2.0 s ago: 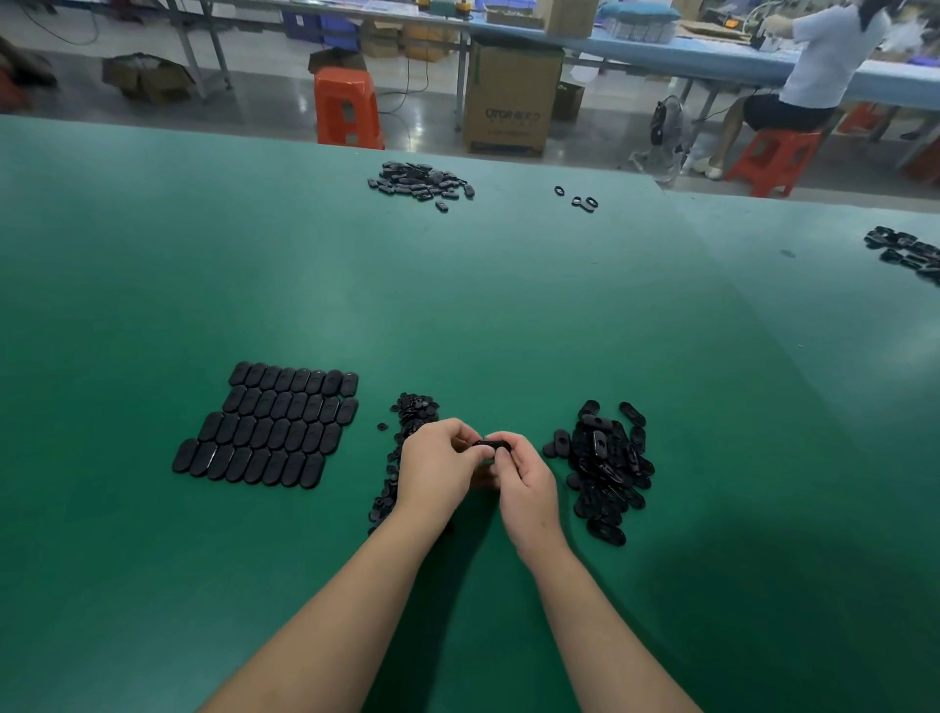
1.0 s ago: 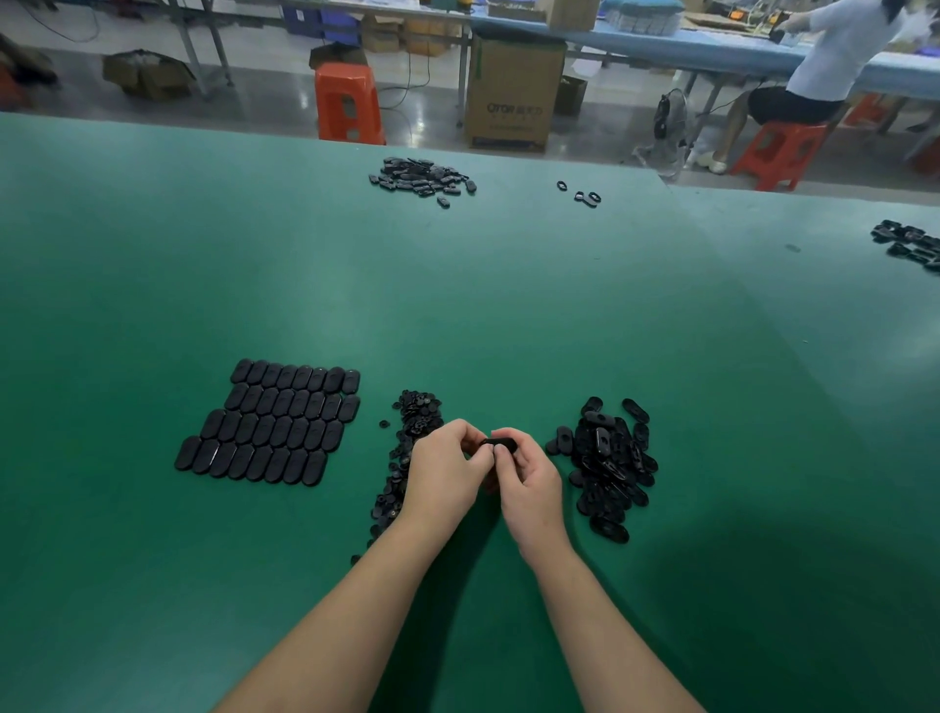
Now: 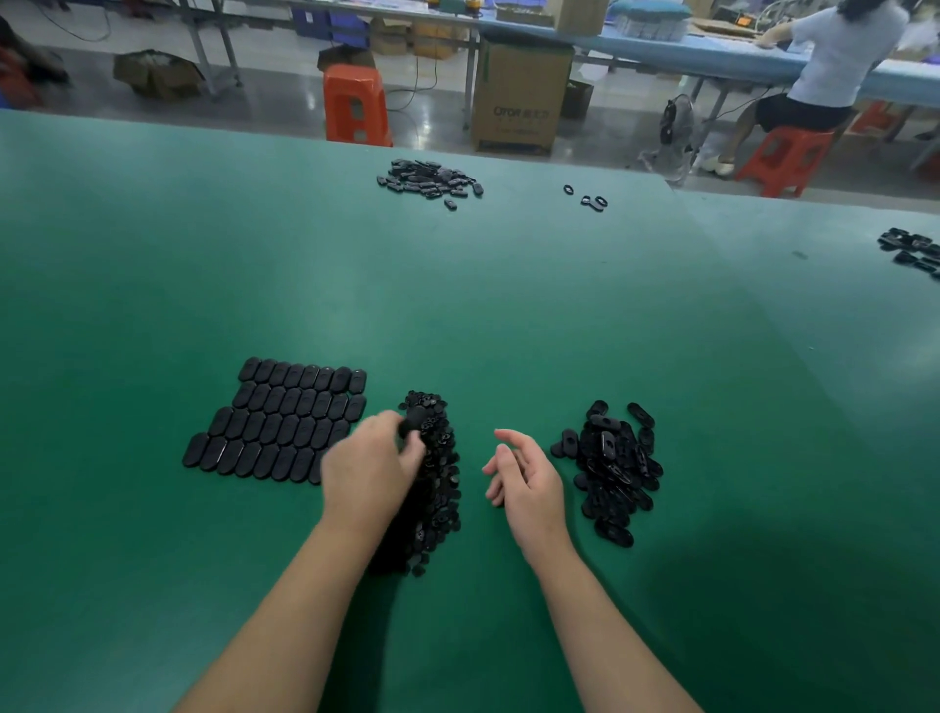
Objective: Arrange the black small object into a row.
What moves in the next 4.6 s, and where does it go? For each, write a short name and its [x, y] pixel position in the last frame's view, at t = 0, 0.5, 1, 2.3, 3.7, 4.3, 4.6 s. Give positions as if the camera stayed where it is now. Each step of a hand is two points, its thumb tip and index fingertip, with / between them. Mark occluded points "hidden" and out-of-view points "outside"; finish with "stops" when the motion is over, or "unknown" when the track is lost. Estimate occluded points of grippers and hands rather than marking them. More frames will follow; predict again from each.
black oval plastic shell: [413, 420] [332, 405] stops
black oval plastic shell: [570, 442] [570, 442] [570, 442] [570, 442] [532, 420] [488, 455] [494, 449]
left hand: [413, 432]/[402, 434] [341, 402]/[321, 398] [384, 425]/[389, 419] [385, 441]/[386, 446] [386, 437]/[380, 421] stops
right hand: [501, 449]/[492, 434] [498, 451]/[485, 442] [495, 453]/[483, 444] [489, 459]/[477, 454] [549, 425]/[539, 414] [495, 459]/[489, 452] [501, 455]/[497, 453]

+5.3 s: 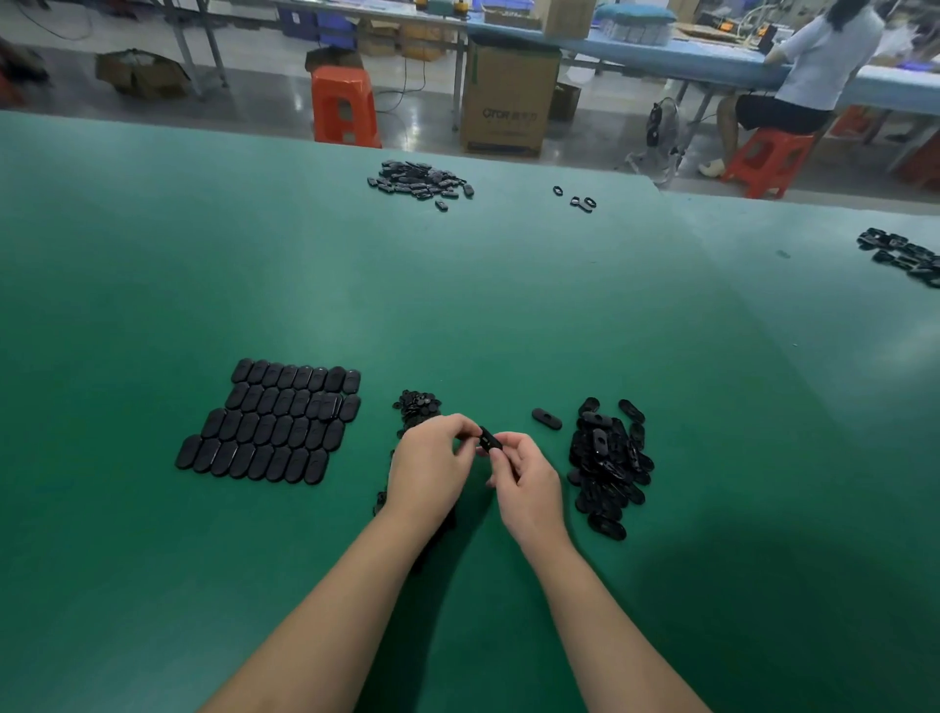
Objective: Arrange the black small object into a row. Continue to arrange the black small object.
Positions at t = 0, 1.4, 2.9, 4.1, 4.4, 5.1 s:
black oval plastic shell: [491, 441] [491, 446] [498, 446] [305, 433] stops
left hand: [470, 437]/[478, 434] [487, 451]/[483, 450] [482, 445]/[493, 424] [380, 434]/[386, 422] [375, 418]/[387, 388] [381, 429]/[377, 439]

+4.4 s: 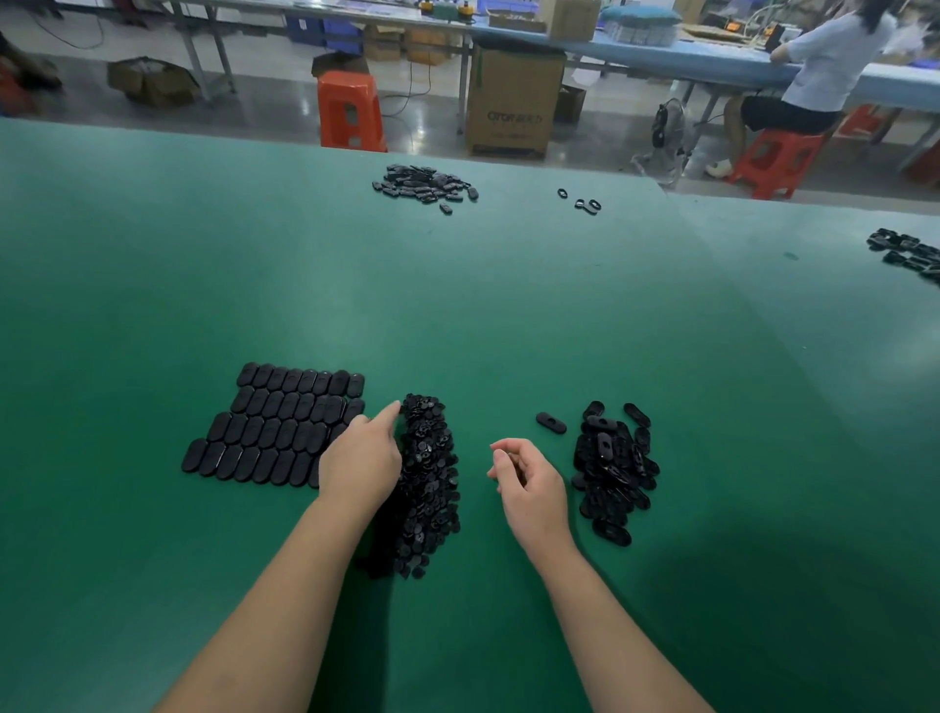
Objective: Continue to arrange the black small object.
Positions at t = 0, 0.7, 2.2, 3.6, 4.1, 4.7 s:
black oval plastic shell: [551, 422] [551, 422] [524, 426] [476, 449] stops
small black plastic button: hidden [392, 438] [392, 432] [391, 435] [397, 433] [473, 444]
left hand: [379, 422]/[391, 392] [385, 432]/[380, 442] [382, 444]/[390, 426] [384, 440]/[391, 433] [391, 438]/[400, 437] [465, 444]/[472, 442]
right hand: [497, 453]/[489, 454] [496, 454]/[487, 457] [536, 436]/[527, 423] [483, 453]/[475, 444] [487, 452]/[477, 451] [481, 460]/[475, 450]

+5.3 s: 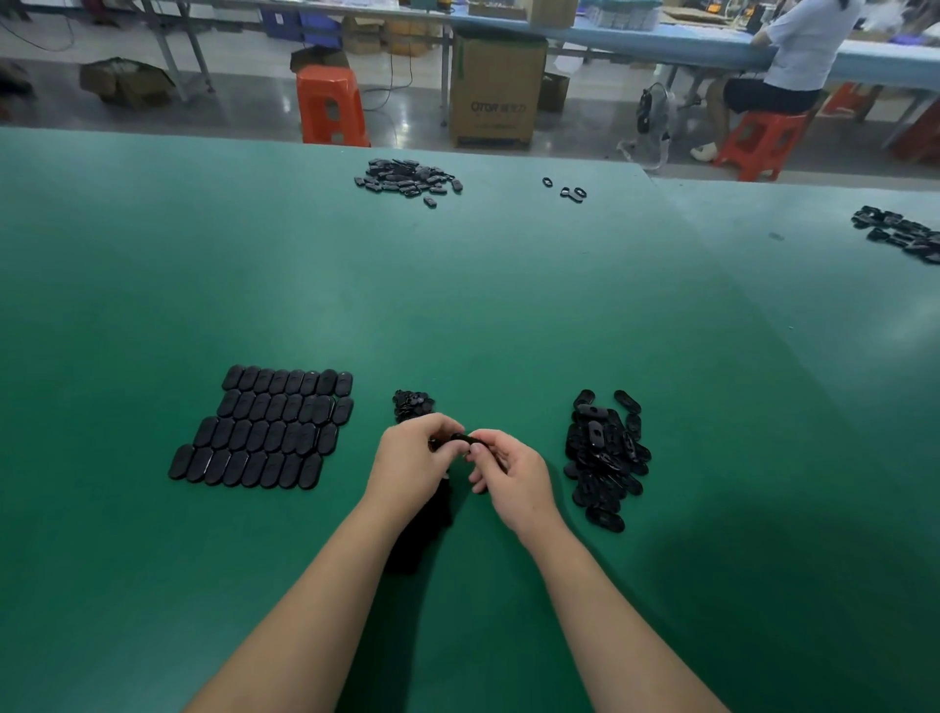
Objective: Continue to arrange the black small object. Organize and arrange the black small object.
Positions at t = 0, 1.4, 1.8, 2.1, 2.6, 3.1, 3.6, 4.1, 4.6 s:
black oval plastic shell: [463, 440] [478, 442] [481, 440] [480, 439] [395, 413] [292, 411] [303, 410] stops
left hand: [462, 445]/[465, 434] [464, 442]/[468, 440] [467, 440]/[471, 439] [464, 440]/[471, 427] [395, 423]/[383, 410] [301, 403]/[285, 409] [379, 428]/[382, 425] [392, 445]/[391, 446] [398, 447]/[392, 452]

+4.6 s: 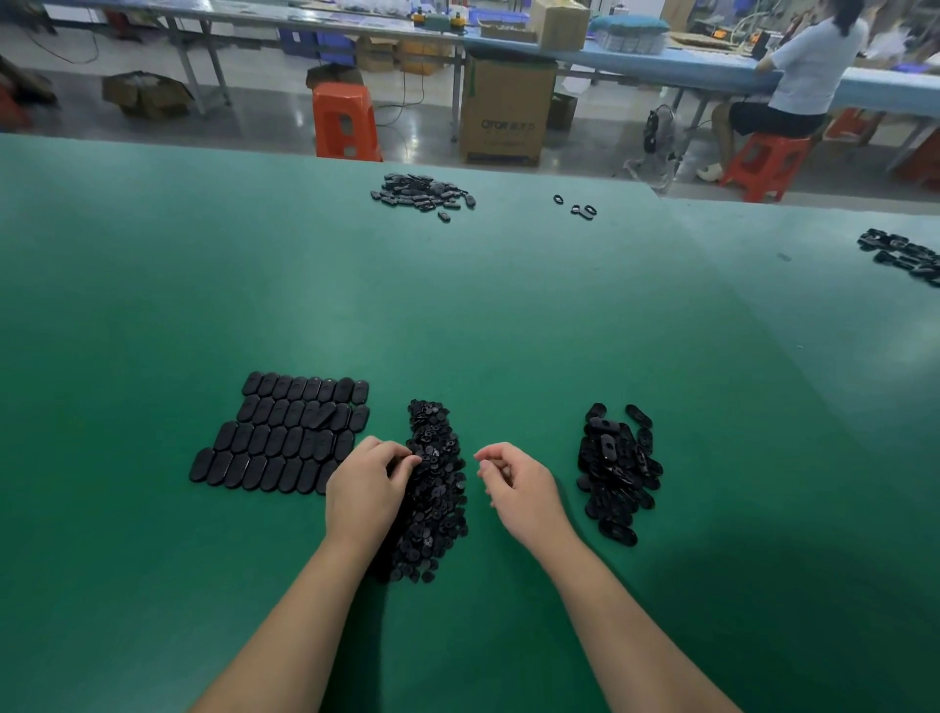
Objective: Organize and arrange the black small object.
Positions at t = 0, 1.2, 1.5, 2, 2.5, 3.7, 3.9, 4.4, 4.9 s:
black oval plastic shell: [637, 416] [638, 414] [630, 415] [517, 421] [491, 445] [497, 443] [500, 448] [504, 446] [486, 443]
small black plastic button: [419, 457] [412, 451] [410, 444] [406, 446] [402, 444] [393, 443] [396, 446] [399, 446] [469, 437]
left hand: [413, 455]/[407, 460] [408, 450]/[400, 463] [405, 448]/[400, 458] [404, 452]/[400, 458] [392, 451]/[398, 435] [385, 451]/[389, 435] [384, 451]/[392, 441] [389, 450]/[396, 442] [466, 445]/[475, 438]
right hand: [486, 463]/[474, 463] [634, 419]/[641, 406] [633, 424]/[635, 417] [527, 417]/[513, 412] [506, 446]/[496, 443] [497, 449]/[502, 421] [492, 451]/[488, 444] [495, 452]/[503, 430] [495, 449]/[484, 443]

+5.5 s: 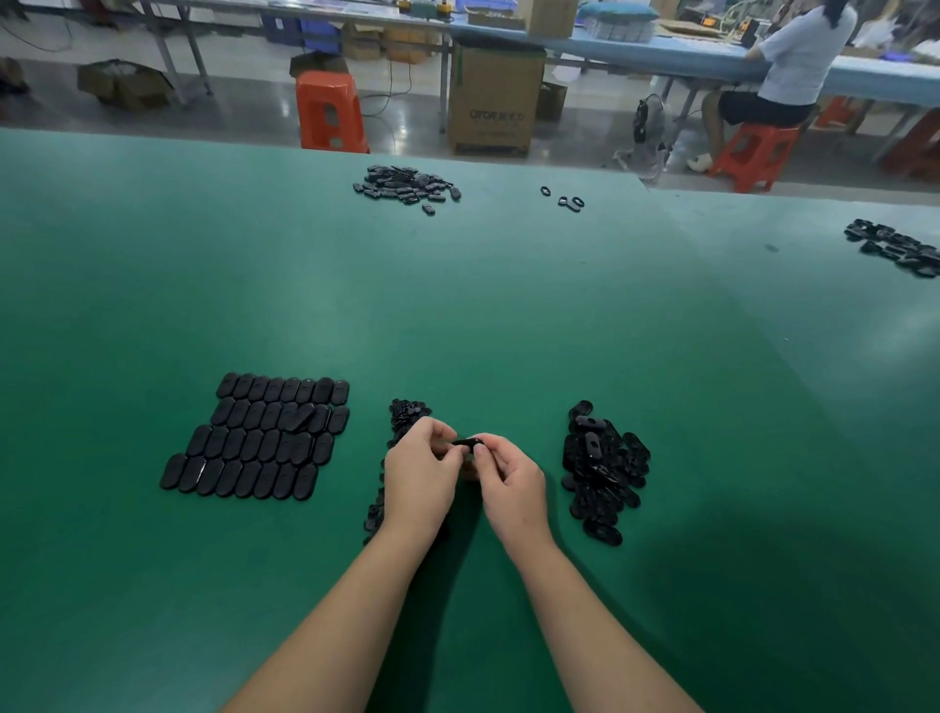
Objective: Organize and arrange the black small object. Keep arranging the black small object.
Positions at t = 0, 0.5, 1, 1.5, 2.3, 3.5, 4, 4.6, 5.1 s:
small black plastic button: hidden hidden hidden hidden hidden hidden [390, 452] [379, 448] [370, 448]
left hand: [460, 448]/[457, 442] [466, 447]/[462, 450] [459, 451]/[466, 450] [466, 450]/[468, 453] [466, 447]/[467, 434] [376, 453]/[380, 450] [383, 452]/[385, 455] [374, 455]/[379, 448] [369, 455]/[372, 438]
right hand: [477, 449]/[468, 443] [475, 451]/[466, 445] [475, 452]/[470, 444] [476, 451]/[472, 446] [478, 449]/[475, 445] [475, 451]/[468, 454] [475, 450]/[467, 455] [462, 456]/[452, 457] [603, 422]/[593, 412]

